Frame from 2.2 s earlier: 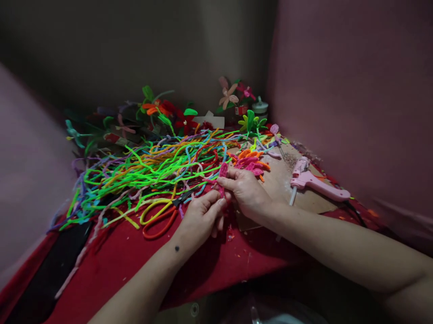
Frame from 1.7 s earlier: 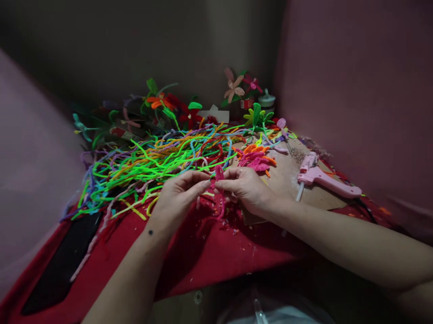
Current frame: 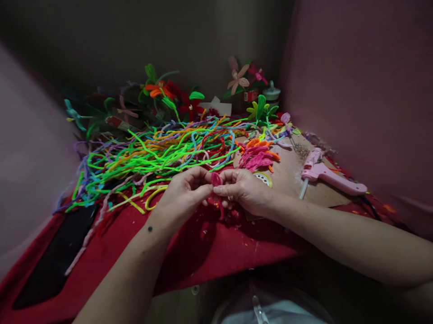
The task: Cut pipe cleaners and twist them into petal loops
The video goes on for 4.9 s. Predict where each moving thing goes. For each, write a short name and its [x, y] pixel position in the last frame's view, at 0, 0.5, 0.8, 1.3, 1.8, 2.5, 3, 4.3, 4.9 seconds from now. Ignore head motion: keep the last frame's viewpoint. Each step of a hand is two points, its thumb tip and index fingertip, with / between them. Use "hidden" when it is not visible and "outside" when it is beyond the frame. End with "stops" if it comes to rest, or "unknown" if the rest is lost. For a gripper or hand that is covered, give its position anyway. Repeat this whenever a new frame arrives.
pink pipe cleaner petal: [216, 182] [217, 186] [215, 187] [217, 190] [215, 192] [223, 184] [226, 175] stops
left hand: [218, 186]/[215, 184] [219, 179]/[217, 183] [218, 180]/[217, 182] [221, 185]/[221, 189] [217, 186]/[214, 192] [221, 184]/[216, 192] [225, 182]/[221, 175] [216, 182]/[222, 181] [217, 184]/[216, 191]
right hand: [211, 191]/[218, 188] [211, 196]/[217, 196] [210, 195]/[219, 200] [212, 199]/[220, 203] [211, 198]/[221, 202] [219, 178]/[227, 182] [224, 172]/[231, 173] [222, 179]/[229, 181] [223, 181]/[232, 185]

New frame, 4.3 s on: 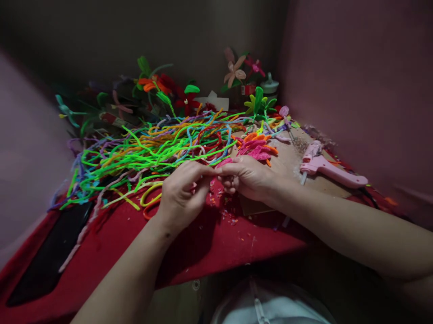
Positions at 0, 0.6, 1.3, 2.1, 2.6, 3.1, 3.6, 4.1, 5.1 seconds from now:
pink pipe cleaner petal: [222, 167] [223, 166] [222, 165] [218, 168] [220, 164] [208, 157] [229, 155] [241, 147] [243, 143]
left hand: [211, 175]/[217, 175] [212, 179]/[212, 186] [214, 181]/[213, 189] [218, 181]/[216, 191] [215, 178]/[215, 188] [208, 172]/[206, 172] [235, 166]/[228, 172] [243, 150]/[238, 151] [244, 151]/[236, 157]
right hand: [217, 173]/[224, 175] [218, 175]/[227, 179] [218, 172]/[220, 177] [215, 156]/[220, 174] [210, 173]/[217, 174] [210, 166]/[216, 173] [198, 220]/[216, 216] [199, 211]/[211, 210] [200, 209]/[212, 209]

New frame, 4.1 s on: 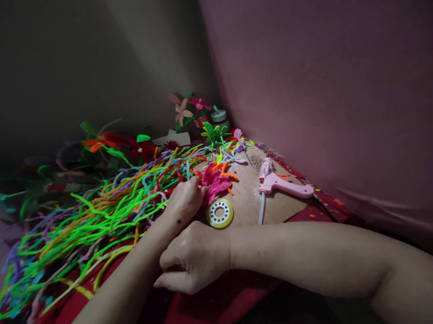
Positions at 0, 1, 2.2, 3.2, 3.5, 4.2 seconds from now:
left hand: [205, 186]/[202, 187] [206, 187]/[198, 196] [179, 216]/[180, 216] [111, 233]/[120, 222] [105, 238]/[117, 229] [129, 198]/[124, 183]
right hand: [154, 289]/[174, 276] [155, 286]/[174, 276] [162, 286]/[178, 283] [167, 285]/[185, 288] [167, 283]/[183, 288] [165, 283]/[181, 287]

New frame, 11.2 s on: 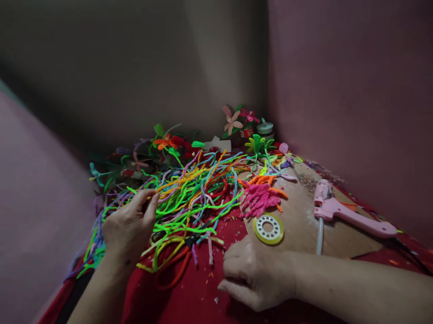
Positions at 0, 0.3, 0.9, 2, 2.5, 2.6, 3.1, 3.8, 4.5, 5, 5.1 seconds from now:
orange pipe cleaner: [177, 183] [177, 185] [171, 186] [167, 171] [144, 166] [129, 163] [154, 172] [175, 182] [181, 181] [181, 182] [176, 183]
left hand: [156, 196]/[154, 195] [157, 199]/[157, 197] [149, 200]/[153, 199] [145, 200]/[150, 196] [128, 200]/[132, 196] [120, 201]/[125, 196] [136, 201]/[141, 197] [157, 203]/[164, 201] [170, 205]/[175, 200] [163, 205]/[171, 202] [155, 203]/[163, 201]

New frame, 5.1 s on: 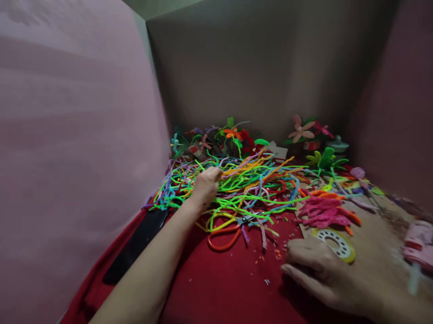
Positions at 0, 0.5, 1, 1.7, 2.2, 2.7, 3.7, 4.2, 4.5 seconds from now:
red pipe cleaner: [279, 184] [279, 184] [279, 184] [277, 173] [288, 196] [285, 194] [289, 179] [295, 184] [290, 187]
left hand: [220, 175]/[225, 177] [220, 166]/[223, 165] [242, 170]/[243, 164] [265, 180]/[265, 179] [279, 198]/[287, 200] [275, 195]/[278, 198] [276, 192]/[277, 195] [273, 196]/[272, 203] [271, 196]/[270, 202]
right hand: [286, 266]/[300, 280] [288, 271]/[303, 282] [289, 268]/[304, 281] [288, 260]/[300, 272] [298, 200]/[289, 199] [300, 195]/[295, 195] [289, 190]/[292, 191] [309, 176]/[301, 178] [309, 175]/[305, 177]

